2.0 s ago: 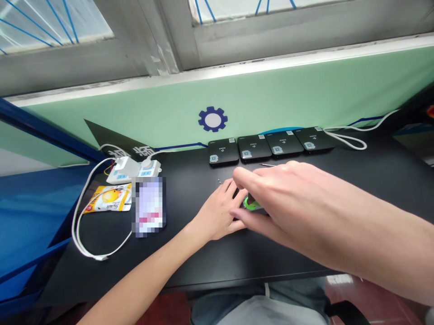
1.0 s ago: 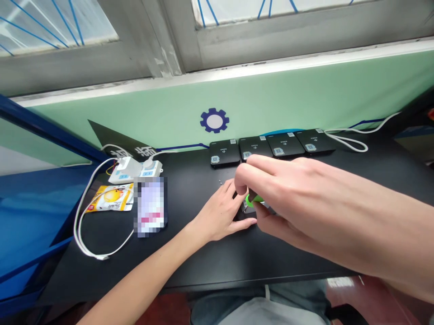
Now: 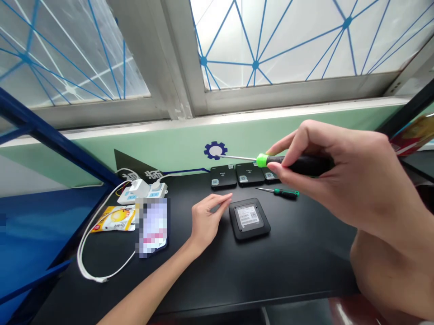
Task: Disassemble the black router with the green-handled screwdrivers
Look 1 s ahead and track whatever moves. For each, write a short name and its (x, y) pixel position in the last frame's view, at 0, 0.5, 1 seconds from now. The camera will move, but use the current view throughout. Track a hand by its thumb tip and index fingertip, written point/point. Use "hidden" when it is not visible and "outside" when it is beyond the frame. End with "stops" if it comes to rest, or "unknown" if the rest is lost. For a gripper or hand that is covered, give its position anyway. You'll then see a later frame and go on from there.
lime-green and black screwdriver: (281, 162) (284, 192) (286, 204)
tiny screw: (232, 194) (220, 192) (219, 199)
left hand: (230, 200)/(232, 195) (219, 191)/(219, 187) (215, 198)/(218, 201)
right hand: (274, 167)/(291, 171) (287, 194)/(289, 191) (292, 208)/(289, 207)

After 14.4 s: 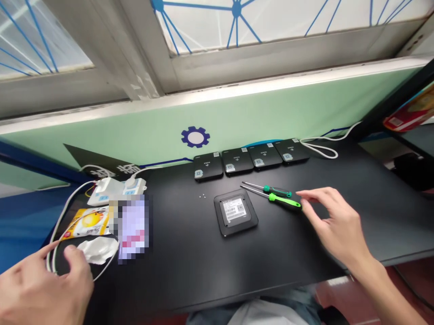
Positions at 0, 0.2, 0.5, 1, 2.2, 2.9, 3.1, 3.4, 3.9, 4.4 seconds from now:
black router with white label: (235, 213) (235, 213) (238, 212) (236, 216) (231, 222) (235, 229) (232, 227) (233, 228) (232, 220) (232, 219)
dark green and black screwdriver: (269, 190) (269, 190) (269, 190) (269, 190) (255, 183) (258, 178) (255, 178) (258, 189) (266, 198) (264, 201)
right hand: (305, 201)/(299, 198) (290, 195)/(285, 192) (272, 188)/(271, 186) (269, 201)/(271, 197) (258, 195)/(247, 193) (259, 186)/(255, 185) (258, 183)/(255, 179) (260, 180)/(256, 178) (258, 185)/(264, 195) (253, 193)/(261, 201)

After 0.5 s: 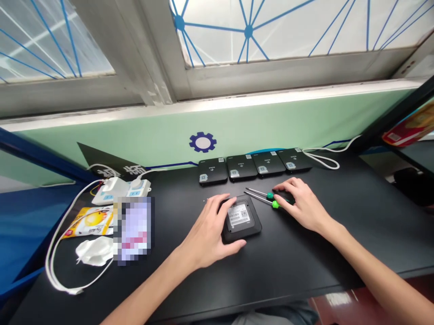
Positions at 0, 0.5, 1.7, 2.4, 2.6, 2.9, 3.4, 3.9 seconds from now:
black router with white label: (241, 218) (239, 221) (234, 227) (238, 234) (235, 233) (236, 233) (235, 225) (234, 225)
dark green and black screwdriver: (270, 196) (270, 196) (260, 189) (262, 184) (260, 184) (263, 195) (270, 205) (268, 208)
left hand: (240, 241)/(238, 202) (236, 242)/(241, 205) (233, 224)/(232, 206) (238, 232)/(241, 212) (242, 251)/(243, 208) (241, 255)/(249, 221) (239, 242)/(244, 212) (239, 241)/(247, 216)
right hand: (275, 195)/(274, 193) (272, 208)/(275, 204) (263, 201)/(252, 198) (264, 192)/(260, 190) (263, 189)/(260, 185) (265, 186)/(260, 184) (263, 190)/(268, 202) (259, 199)/(265, 207)

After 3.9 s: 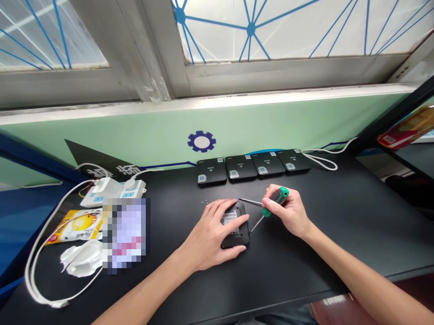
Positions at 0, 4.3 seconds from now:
dark green and black screwdriver: (269, 209) (279, 226)
right hand: (261, 199)/(267, 208) (260, 217)/(273, 232)

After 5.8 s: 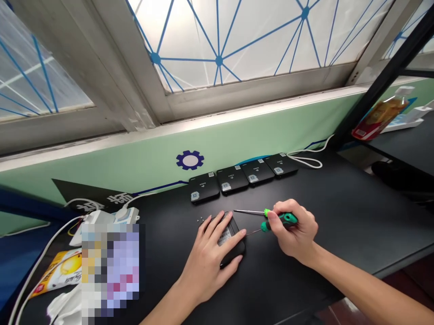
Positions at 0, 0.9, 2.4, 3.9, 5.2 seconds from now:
dark green and black screwdriver: (271, 224) (268, 230) (258, 228) (267, 232) (268, 227)
left hand: (233, 251)/(246, 231) (235, 253)/(246, 232) (237, 254)/(247, 233) (239, 265)/(239, 228) (239, 263)/(236, 226)
right hand: (268, 211)/(274, 220) (264, 213)/(270, 224) (247, 217)/(259, 226) (267, 221)/(272, 232) (266, 215)/(272, 228)

